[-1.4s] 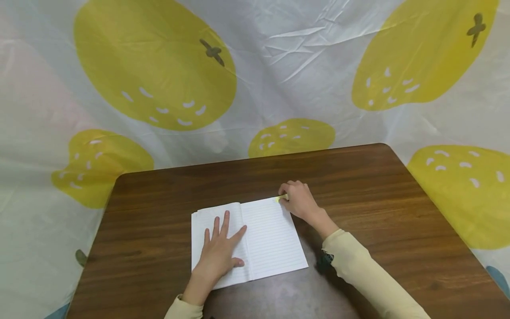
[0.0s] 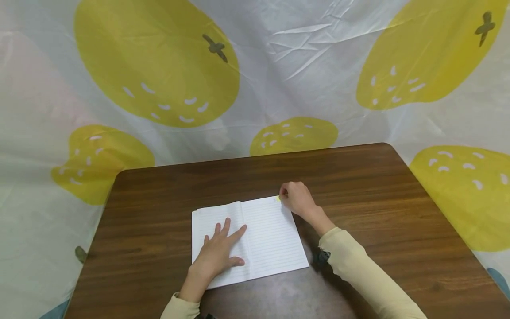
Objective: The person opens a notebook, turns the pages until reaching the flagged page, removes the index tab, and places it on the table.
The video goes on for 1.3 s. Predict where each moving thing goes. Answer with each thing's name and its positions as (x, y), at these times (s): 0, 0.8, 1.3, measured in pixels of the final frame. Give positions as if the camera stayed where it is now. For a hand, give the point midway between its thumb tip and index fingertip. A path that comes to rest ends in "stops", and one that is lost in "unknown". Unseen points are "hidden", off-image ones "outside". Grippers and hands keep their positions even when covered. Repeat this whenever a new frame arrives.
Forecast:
right hand: (283, 193) (297, 190) unknown

